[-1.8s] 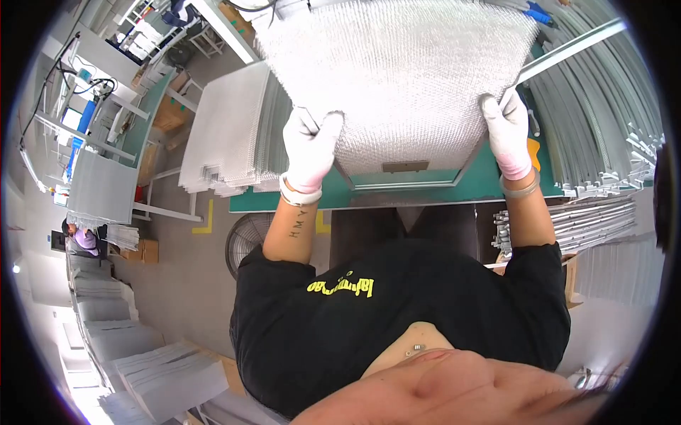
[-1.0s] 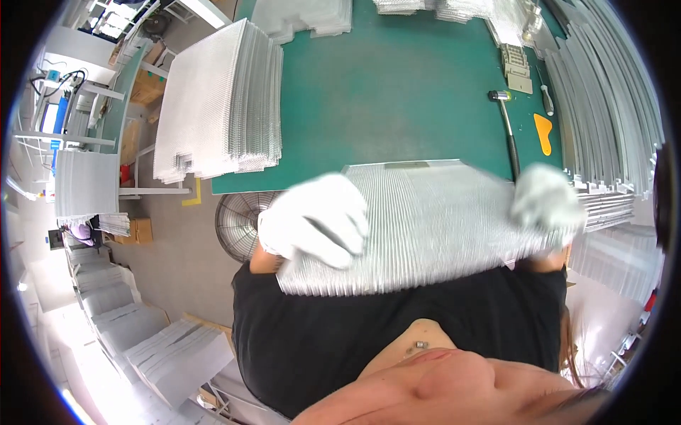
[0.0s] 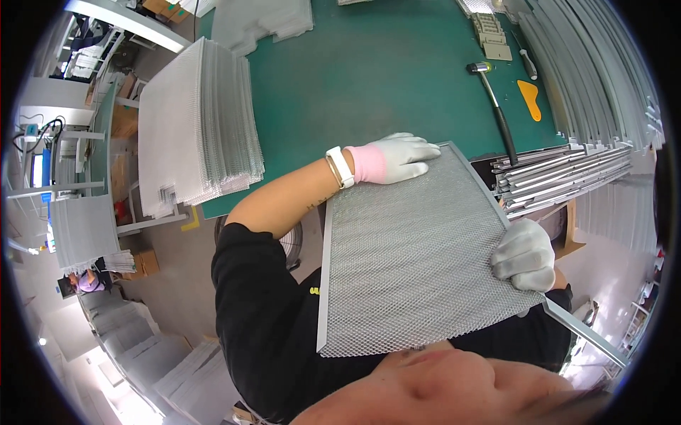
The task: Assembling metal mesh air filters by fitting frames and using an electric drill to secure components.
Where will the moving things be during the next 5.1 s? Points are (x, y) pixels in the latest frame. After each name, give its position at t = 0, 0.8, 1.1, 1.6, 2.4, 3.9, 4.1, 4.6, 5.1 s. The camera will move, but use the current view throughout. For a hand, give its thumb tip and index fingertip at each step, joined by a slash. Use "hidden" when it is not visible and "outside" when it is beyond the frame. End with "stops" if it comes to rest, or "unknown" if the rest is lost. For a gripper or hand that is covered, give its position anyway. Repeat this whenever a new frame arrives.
aluminium-framed mesh filter: (415, 253) (401, 157) (394, 151) (371, 126) (365, 120) (366, 63) (363, 66) (333, 72) (344, 56)
black-handled mallet: (498, 110) (498, 110) (498, 110) (498, 110) (498, 110) (584, 118) (615, 95) (507, 114) (507, 114)
left hand: (424, 170)/(436, 153) (311, 229)/(293, 197) (304, 219)/(293, 183) (289, 147)/(277, 129) (275, 104)/(219, 101) (497, 67)/(489, 7) (493, 65)/(489, 8) (471, 89)/(465, 50) (486, 59)/(468, 50)
right hand: (513, 285)/(527, 271) (540, 113)/(515, 94) (526, 112)/(582, 56) (509, 92)/(466, 65) (438, 81)/(356, 56) (589, 147)/(594, 99) (588, 145)/(595, 97) unknown

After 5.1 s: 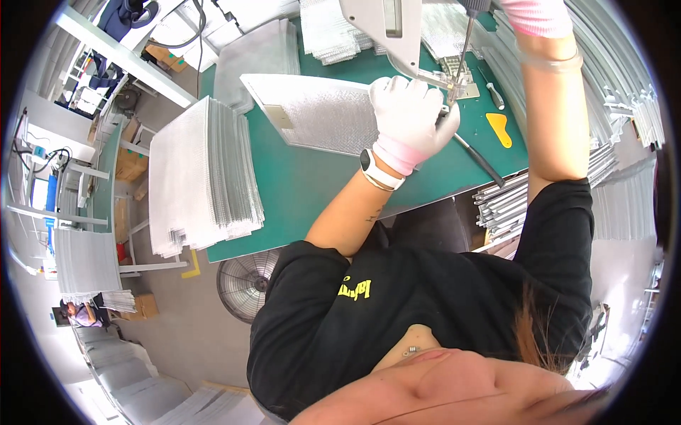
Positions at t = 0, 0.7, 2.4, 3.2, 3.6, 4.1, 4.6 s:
aluminium-framed mesh filter: (335, 115) (330, 121) (381, 205) (390, 229) stops
electric drill with screw feeder: (431, 21) (411, 25) (503, 49) (414, 62) (426, 48) (404, 43) (425, 40)
left hand: (451, 106)/(436, 101) (447, 113)/(437, 115) (354, 164)/(335, 139) (335, 125)/(358, 66) (357, 108)/(377, 65) (356, 99)/(373, 52) (358, 119)/(392, 68)

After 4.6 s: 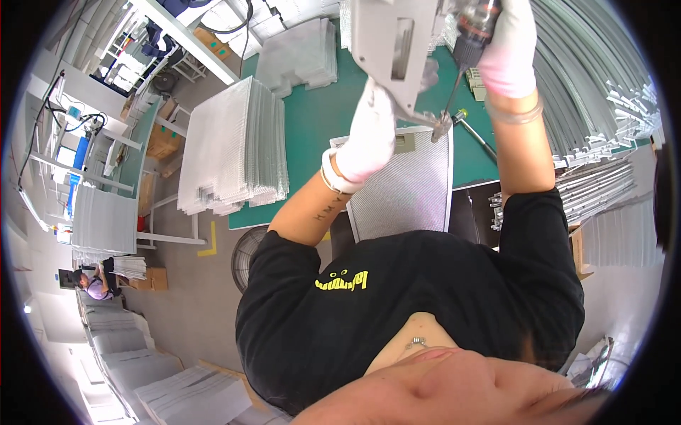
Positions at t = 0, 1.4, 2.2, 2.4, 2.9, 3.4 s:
aluminium-framed mesh filter: (400, 189) (426, 208) (433, 218) (465, 224) (410, 197) (372, 166)
electric drill with screw feeder: (436, 32) (421, 90) (407, 113) (431, 123) (437, 43) (496, 8)
left hand: (376, 82)/(408, 52) (411, 206)/(400, 193) (426, 215)/(426, 191) (426, 214)/(422, 193) (407, 172)/(397, 158) (343, 140)/(337, 123)
right hand: outside (517, 12)/(488, 6) (443, 63)/(386, 66) (444, 55)/(390, 54) outside unknown

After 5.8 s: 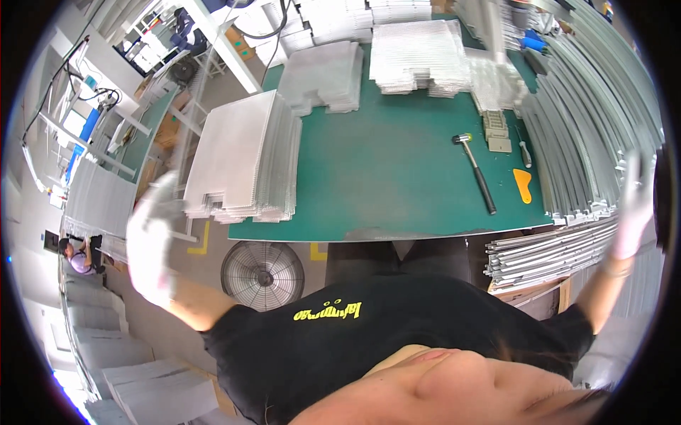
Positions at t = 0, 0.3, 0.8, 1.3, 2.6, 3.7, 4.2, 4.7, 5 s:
notched metal mesh sheet: (232, 149) (382, 183) (386, 182) (380, 184) (380, 184) (380, 184) (380, 184) hidden hidden
fine notched mesh sheet: (321, 74) (321, 74) (321, 74) (315, 74) (313, 75) (374, 169) (377, 174) stops
left hand: (165, 218)/(178, 181) (410, 241)/(389, 209) (368, 209)/(355, 181) (368, 208)/(356, 182) (367, 205)/(355, 181) (353, 207)/(329, 185) (350, 204)/(329, 182) (350, 202)/(343, 181) (379, 74)/(357, 59)
right hand: (635, 159)/(639, 145) (421, 197)/(419, 173) (344, 91)/(348, 75) (338, 89)/(347, 78) (343, 76)/(343, 76) (426, 200)/(429, 180) (420, 202)/(422, 182) (451, 112)/(454, 99) (447, 65)/(460, 59)

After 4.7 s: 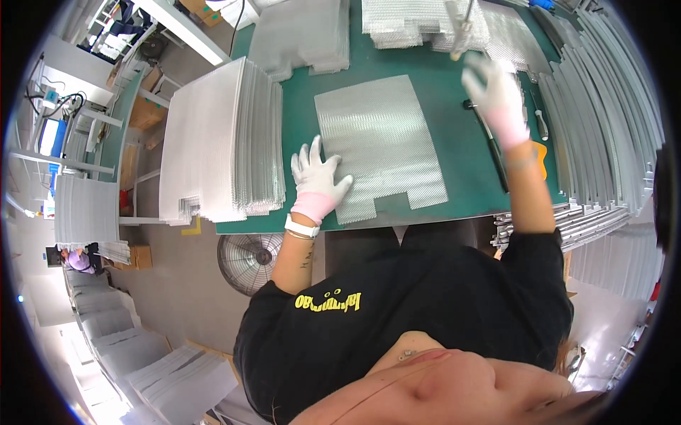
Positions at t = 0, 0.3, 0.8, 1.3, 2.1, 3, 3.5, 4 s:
corrugated notched mesh sheet: (410, 16) (413, 3) outside (372, 72) (376, 143) stops
fine notched mesh sheet: (300, 35) (300, 35) (300, 35) (300, 35) (300, 35) (300, 35) (252, 40) (230, 43)
left hand: (347, 178)/(337, 154) (374, 26)/(343, 9) outside (339, 120)/(281, 92) (356, 186)/(333, 159) (366, 175)/(353, 161) (369, 174)/(356, 159) (372, 175)/(356, 156)
right hand: (466, 74)/(469, 58) (454, 15)/(469, 9) outside (454, 110)/(454, 73) (426, 177)/(432, 150) (321, 47)/(342, 33) (310, 45)/(332, 23) (292, 17)/outside

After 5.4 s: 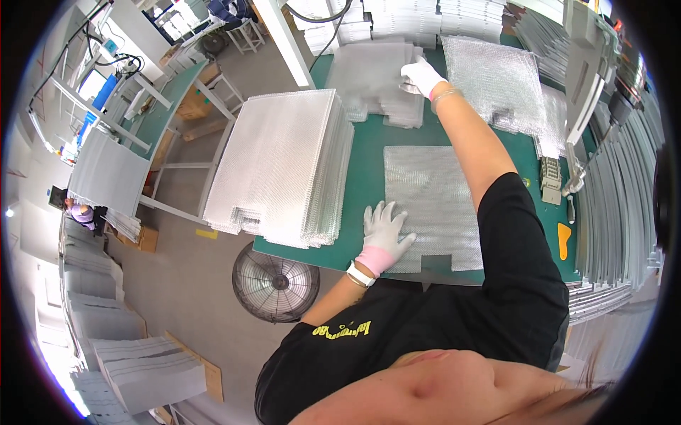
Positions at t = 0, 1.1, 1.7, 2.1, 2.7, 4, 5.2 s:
fine notched mesh sheet: (375, 78) (376, 72) (371, 60) (380, 58) (399, 42) (444, 91) (451, 48)
left hand: (410, 236)/(399, 213) (396, 241)/(390, 211) (391, 249)/(391, 223) (392, 256)/(392, 230) (342, 209)/(332, 170) (380, 73)/(368, 53) (381, 82)/(372, 69)
right hand: (391, 69)/(395, 62) (407, 38)/(403, 44) (401, 45)/(396, 38) (410, 46)/(410, 29) (446, 47)/(452, 16) (495, 124)/(509, 88) (533, 12)/outside

